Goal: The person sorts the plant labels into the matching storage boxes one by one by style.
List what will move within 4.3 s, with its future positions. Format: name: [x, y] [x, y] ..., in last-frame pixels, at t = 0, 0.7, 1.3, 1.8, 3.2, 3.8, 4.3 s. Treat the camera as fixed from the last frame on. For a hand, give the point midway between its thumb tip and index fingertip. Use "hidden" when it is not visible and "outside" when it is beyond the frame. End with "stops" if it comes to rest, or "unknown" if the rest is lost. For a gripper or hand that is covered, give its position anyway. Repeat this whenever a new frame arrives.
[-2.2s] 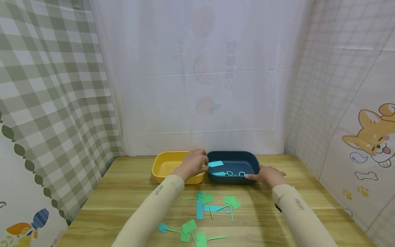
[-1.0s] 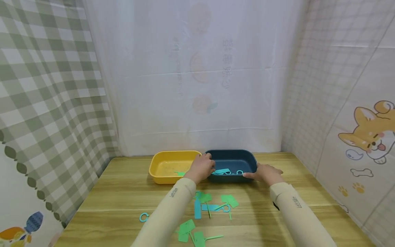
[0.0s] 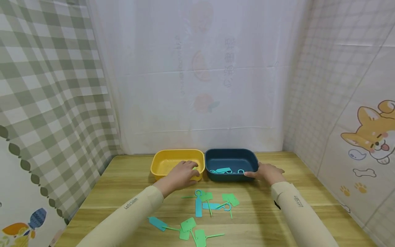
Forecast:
blue plant label with ring hook: [156, 222] [156, 222] [156, 222] [159, 219] [159, 209] stops
left hand: [201, 182] [170, 200] [153, 216] [151, 219] [148, 213] stops

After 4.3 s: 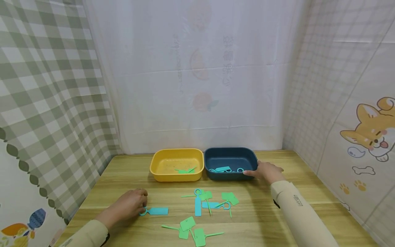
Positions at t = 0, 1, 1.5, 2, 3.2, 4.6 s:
blue plant label with ring hook: [156, 211] [169, 195] [190, 179] [203, 171] [221, 169] [221, 168]
left hand: [147, 212] [161, 194] [182, 179] [195, 170] [215, 164] [187, 192]

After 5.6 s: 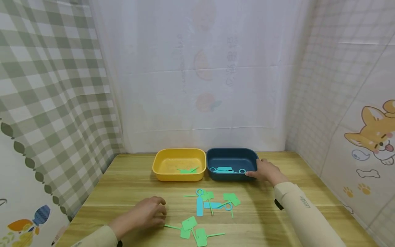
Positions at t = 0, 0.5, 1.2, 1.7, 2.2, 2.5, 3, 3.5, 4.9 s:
green T-shaped plant label: [185, 233] [185, 232] [185, 232] [185, 223] [182, 209] [181, 198] [180, 178] [178, 165] [181, 170]
left hand: [168, 223] [169, 228] [169, 225] [169, 215] [167, 205] [165, 196] [165, 179] [165, 168] [170, 173]

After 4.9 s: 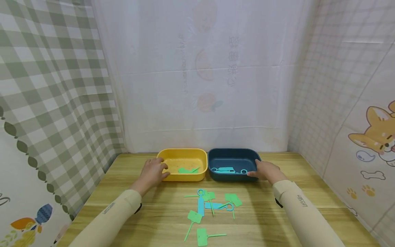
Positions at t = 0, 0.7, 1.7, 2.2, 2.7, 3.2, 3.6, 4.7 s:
green T-shaped plant label: [194, 217] [194, 217] [193, 218] [192, 219] [192, 217] [190, 216] [187, 210] [183, 179]
left hand: [171, 173] [183, 193] [186, 212] [192, 218] [196, 219] [192, 220] [190, 213] [184, 183]

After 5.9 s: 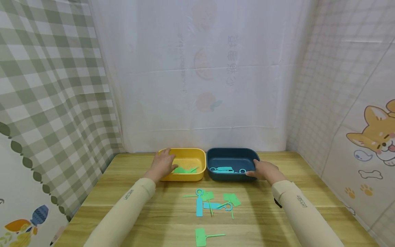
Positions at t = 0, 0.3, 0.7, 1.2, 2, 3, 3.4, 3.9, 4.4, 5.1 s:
green T-shaped plant label: [201, 237] [201, 237] [201, 237] [201, 237] [201, 237] [201, 233] [200, 233] [198, 232] [196, 228] [194, 218]
left hand: [180, 163] [181, 165] [182, 172] [186, 189] [203, 236] [206, 237] [204, 237] [202, 236] [201, 231] [198, 220]

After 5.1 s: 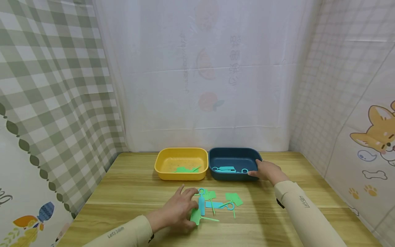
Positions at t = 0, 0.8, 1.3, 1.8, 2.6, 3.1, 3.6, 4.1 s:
green T-shaped plant label: [196, 217] [190, 199] [186, 192] [183, 182] [176, 169] [174, 165] [180, 169] [180, 169]
left hand: [200, 219] [193, 202] [190, 195] [187, 185] [179, 171] [177, 167] [176, 164] [183, 166]

